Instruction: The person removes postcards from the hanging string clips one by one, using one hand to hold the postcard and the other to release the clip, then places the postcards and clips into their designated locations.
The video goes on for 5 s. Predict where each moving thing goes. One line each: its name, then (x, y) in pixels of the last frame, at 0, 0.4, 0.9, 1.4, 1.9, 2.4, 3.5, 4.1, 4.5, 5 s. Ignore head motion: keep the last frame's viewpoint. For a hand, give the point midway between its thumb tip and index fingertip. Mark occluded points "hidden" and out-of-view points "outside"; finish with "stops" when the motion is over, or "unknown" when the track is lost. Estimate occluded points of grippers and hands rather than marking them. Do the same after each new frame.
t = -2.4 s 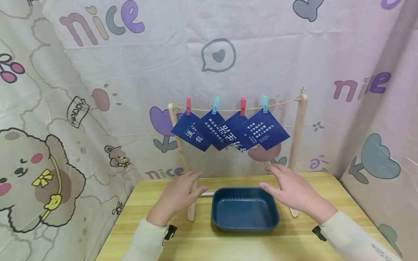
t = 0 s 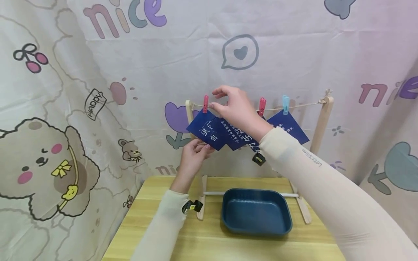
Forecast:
blue postcard with four large characters: (208, 130) (209, 130) (208, 131) (208, 131) (208, 131) (209, 131) (207, 131) (204, 134) (205, 135) (206, 139)
red clothespin: (206, 104) (205, 105) (205, 106) (205, 106) (206, 106) (206, 103) (207, 99) (214, 106) (216, 113) (219, 121)
left hand: (204, 142) (206, 143) (205, 142) (205, 142) (205, 142) (205, 141) (203, 143) (199, 145) (198, 147) (198, 150)
right hand: (206, 98) (197, 94) (198, 95) (199, 93) (199, 94) (199, 90) (202, 87) (209, 97) (212, 105) (215, 112)

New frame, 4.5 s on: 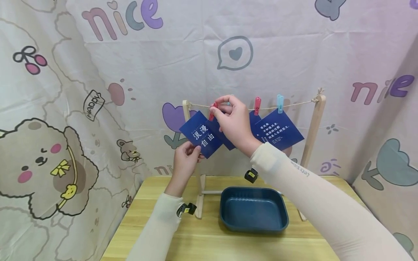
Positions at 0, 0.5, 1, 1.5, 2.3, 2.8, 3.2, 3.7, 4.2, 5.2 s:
blue postcard with four large characters: (202, 135) (203, 139) (205, 145) (208, 149) (209, 158) (211, 162) (210, 164) (210, 166) (210, 169) (209, 180)
red clothespin: (213, 112) (216, 120) (219, 128) (224, 134) (228, 145) (230, 150) (232, 153) (233, 164) (233, 173) (234, 181)
left hand: (196, 146) (195, 150) (196, 153) (198, 157) (198, 165) (199, 167) (199, 169) (198, 173) (198, 175) (198, 186)
right hand: (208, 105) (212, 112) (216, 119) (221, 126) (225, 136) (228, 141) (229, 145) (230, 156) (230, 165) (230, 173)

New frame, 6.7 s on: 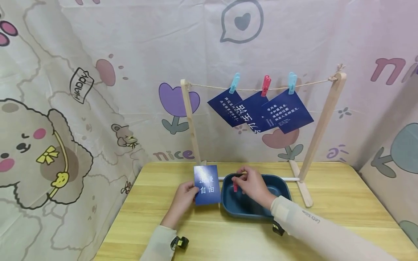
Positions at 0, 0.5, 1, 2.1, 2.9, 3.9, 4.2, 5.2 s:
blue postcard with four large characters: (207, 185) (206, 190) (203, 192) (197, 192) (196, 193) (191, 190) (190, 190) (181, 190)
red clothespin: (235, 186) (235, 190) (231, 194) (230, 201) stops
left hand: (194, 192) (194, 197) (192, 198) (182, 198) (181, 198) (177, 196) (175, 195) (168, 194)
right hand: (230, 178) (231, 184) (228, 189) (225, 196) (224, 196) (230, 199) (235, 204) (243, 207)

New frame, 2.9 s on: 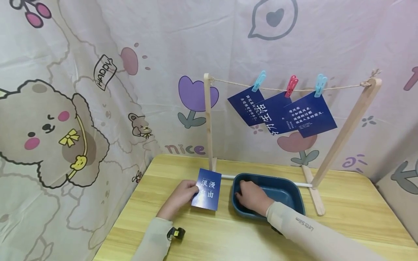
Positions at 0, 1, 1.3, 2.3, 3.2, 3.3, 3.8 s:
blue postcard with four large characters: (206, 189) (203, 186) (202, 185) (193, 185) (191, 190) stops
left hand: (192, 194) (187, 191) (186, 190) (178, 188) (179, 192) (179, 193) (176, 195)
right hand: (234, 195) (242, 199) (248, 205) (255, 209) (253, 210) stops

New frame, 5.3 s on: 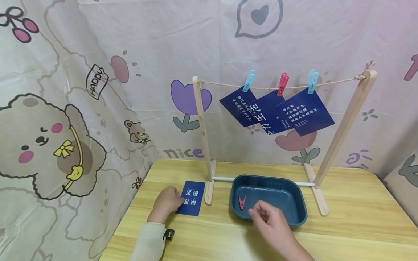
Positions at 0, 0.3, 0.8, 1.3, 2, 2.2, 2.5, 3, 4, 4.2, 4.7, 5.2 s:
left hand: (175, 202) (176, 202) (175, 201) (177, 196) (199, 176) (209, 164) (220, 143) (224, 118) (232, 110) (231, 112) (231, 115) (230, 116)
right hand: (248, 217) (248, 217) (248, 218) (248, 217) (251, 214) (252, 213) (253, 212) (256, 211) stops

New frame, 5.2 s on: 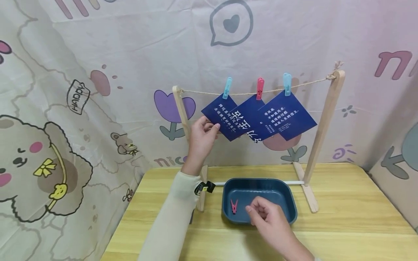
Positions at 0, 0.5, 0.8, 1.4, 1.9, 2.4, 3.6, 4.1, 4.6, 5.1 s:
right hand: (245, 213) (248, 204) (247, 190) (239, 160) (230, 130) (226, 98) (224, 75) stops

